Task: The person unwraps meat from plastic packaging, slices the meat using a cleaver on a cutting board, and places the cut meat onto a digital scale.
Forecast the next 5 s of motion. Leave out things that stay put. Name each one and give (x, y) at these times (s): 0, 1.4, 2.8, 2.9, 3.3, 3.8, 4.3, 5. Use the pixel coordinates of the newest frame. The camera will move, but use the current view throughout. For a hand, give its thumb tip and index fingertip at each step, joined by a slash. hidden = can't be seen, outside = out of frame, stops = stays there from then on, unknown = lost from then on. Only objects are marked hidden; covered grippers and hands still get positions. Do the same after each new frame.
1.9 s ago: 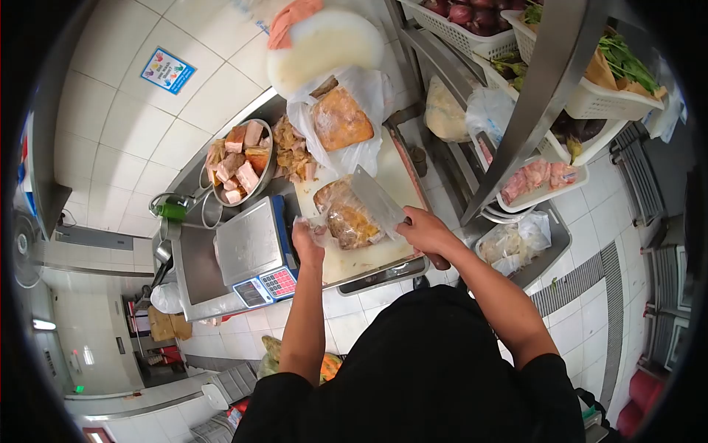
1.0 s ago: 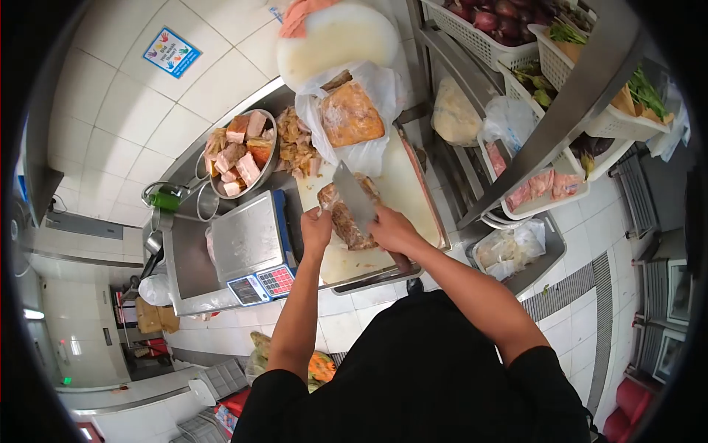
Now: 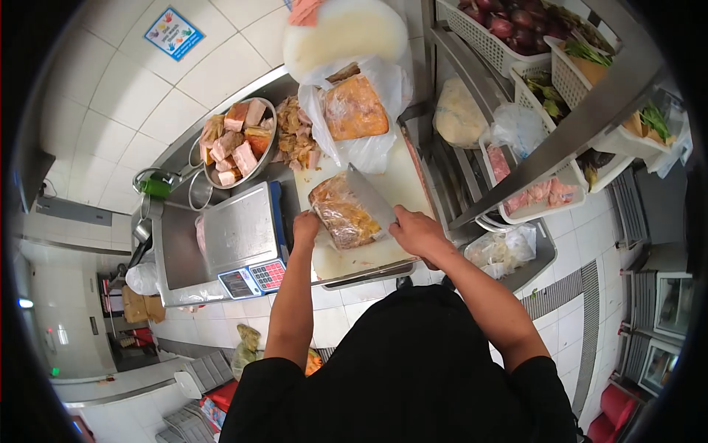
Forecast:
steel cleaver with wooden handle: (373, 200) (409, 189) (420, 204) (424, 205) (435, 219) (497, 264) (505, 334) (512, 351)
clear plastic wrap: (341, 212) (309, 202) (299, 180) (298, 175) (287, 188) (243, 133) (369, 163) (509, 251)
golden-brown cured pork slab: (346, 212) (345, 197) (350, 178) (346, 177) stops
left hand: (314, 211)/(316, 212) (284, 199)/(287, 206) (300, 162)/(284, 165) (316, 180)/(299, 164) (287, 186)/(289, 183) (206, 109)/(215, 125) (400, 157)/(410, 152) (581, 257)/(577, 259)
right hand: (394, 223)/(401, 216) (421, 214)/(430, 212) (430, 221)/(432, 219) (433, 226)/(433, 223) (443, 242)/(448, 241) (495, 285)/(494, 285) (498, 342)/(496, 345) (506, 356)/(503, 359)

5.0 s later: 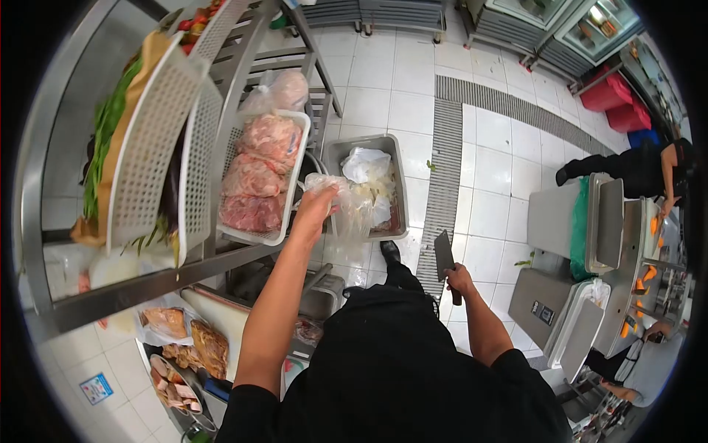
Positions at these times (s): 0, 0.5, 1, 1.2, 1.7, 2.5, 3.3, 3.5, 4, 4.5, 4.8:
steel cleaver with wooden handle: (445, 257) (450, 229) (419, 223) (400, 226) (384, 257) (249, 316) (225, 345) (219, 361) (221, 368) (225, 368) (228, 363)
clear plastic wrap: (344, 210) (359, 189) stops
golden-brown cured pork slab: (210, 348) (210, 348) (210, 348) (210, 348) (215, 339) (223, 358) (236, 355) stops
left hand: (333, 184)/(340, 183) (342, 227)/(334, 217) (325, 275)/(322, 268) (290, 289)/(289, 280) (202, 360)/(207, 358) (225, 384)/(211, 375) (236, 378)/(221, 374) stops
right hand: (445, 267)/(448, 270) (452, 238)/(452, 241) (424, 231)/(426, 231) (405, 235)/(408, 233) (390, 266)/(394, 263) (272, 328)/(279, 321) (247, 352)/(246, 342) (235, 365)/(236, 356) (237, 370)/(237, 363) (243, 371)/(242, 365) (247, 367)/(247, 361)

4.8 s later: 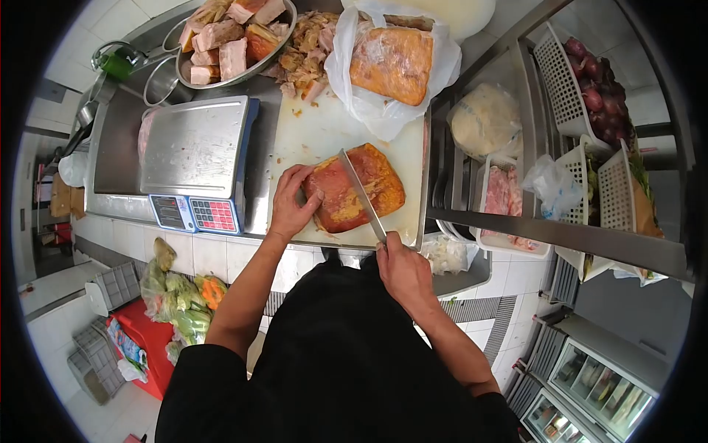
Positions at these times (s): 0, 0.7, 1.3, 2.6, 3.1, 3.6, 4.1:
steel cleaver with wooden handle: (364, 197) (365, 197) (360, 190) (341, 161) (350, 176) (361, 191) (362, 194)
left hand: (320, 192)/(312, 165) (322, 189)/(313, 164) (336, 171)/(330, 156) (338, 167)/(333, 154) (336, 169)/(334, 157) (342, 147)/(341, 133) (380, 147)/(387, 134)
right hand: (383, 245)/(392, 245) (382, 243)/(392, 244) (381, 237)/(392, 238) (364, 196)/(374, 192) (373, 216)/(382, 209) (372, 223)/(380, 214) (373, 218)/(380, 212)

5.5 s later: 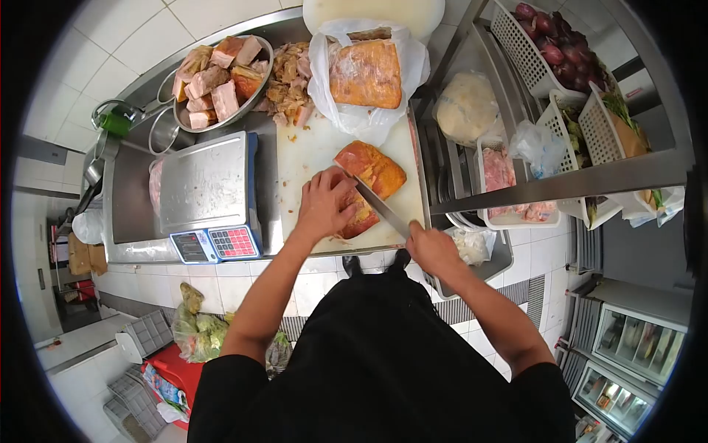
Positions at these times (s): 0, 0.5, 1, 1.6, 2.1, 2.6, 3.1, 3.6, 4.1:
steel cleaver with wooden handle: (383, 209) (372, 191) (368, 213) (357, 202) (362, 209) (349, 201) (377, 235) (432, 233) (427, 234)
golden-brown cured pork slab: (351, 212) (340, 209) (342, 205) (347, 202) (349, 202) (347, 200) (328, 195) (316, 172) (298, 187)
oblong half of cured pork slab: (372, 168) (377, 145) stops
left hand: (352, 203)/(349, 182) (323, 214)/(313, 195) (326, 211)/(313, 194) (340, 202)/(327, 187) (339, 201)/(326, 188) (339, 201)/(326, 189) (326, 182)/(314, 170) (321, 178)/(295, 154) (285, 182)/(275, 169)
right hand: (414, 237)/(417, 230) (400, 226)/(407, 221) (398, 247)/(405, 243) (391, 234)/(397, 232) (391, 240)/(400, 234) (376, 238)/(382, 233) (405, 265)/(411, 259) (445, 269)/(450, 266) (442, 266)/(447, 266)

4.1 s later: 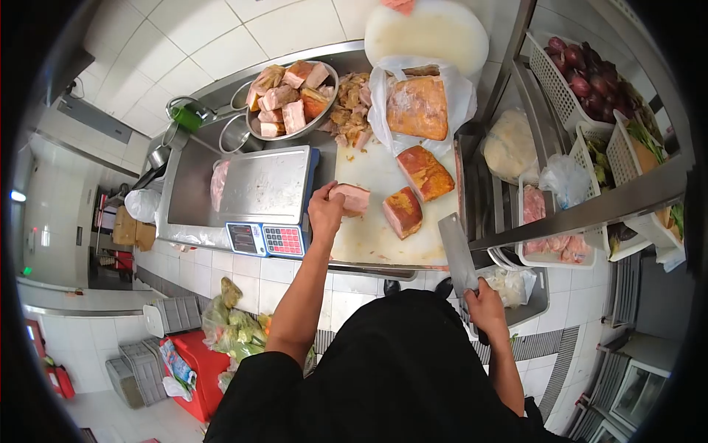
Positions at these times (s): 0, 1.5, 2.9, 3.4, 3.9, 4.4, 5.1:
steel cleaver with wooden handle: (459, 257) (458, 252) (412, 235) (409, 237) (402, 239) (378, 215) (404, 240)
golden-brown cured pork slab: (350, 199) (262, 181) (373, 223) (376, 228) (379, 235) stops
left hand: (338, 193)/(331, 181) (306, 174)/(285, 147) (378, 235)/(367, 206) (376, 231)/(371, 212) (376, 229)/(375, 213) (376, 229)/(374, 215) (373, 225)/(367, 212)
right hand: (468, 289)/(474, 290) (467, 285)/(474, 283) (434, 265)/(442, 262) (431, 268)/(439, 264) (422, 269)/(431, 265) (400, 245)/(405, 242) (429, 270)/(434, 267)

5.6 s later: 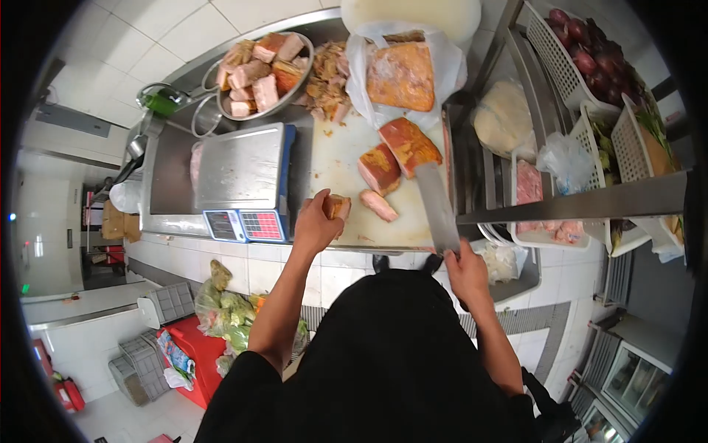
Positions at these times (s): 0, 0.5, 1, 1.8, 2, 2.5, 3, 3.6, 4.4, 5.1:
steel cleaver with wooden handle: (438, 210) (457, 212) (456, 221) (438, 220) (416, 214) (374, 209) (363, 199) (352, 183) (365, 204) (454, 196)
golden-brown cured pork slab: (336, 208) (246, 177) (246, 177) (284, 179) (334, 196) (349, 206) (349, 207) (349, 208) (347, 205) (300, 176)
thin pink pork slice: (378, 205) (378, 205) (362, 207) hidden hidden hidden hidden hidden hidden hidden
left hand: (335, 217)/(322, 188) (339, 195)/(353, 180) (356, 209)/(356, 197) (280, 165)/(287, 156) (325, 182)/(334, 176) (344, 198)/(343, 187) (347, 197)/(344, 187) (347, 197)/(343, 186) (346, 195)/(339, 187) (308, 179)/(296, 164)
right hand: (449, 249)/(456, 245) (463, 251)/(468, 250) (460, 258)/(465, 257) (448, 257)/(455, 255) (434, 253)/(445, 251) (399, 243)/(406, 239) (388, 233)/(395, 229) (379, 218)/(382, 212) (386, 233)/(391, 229) (457, 234)/(462, 231)

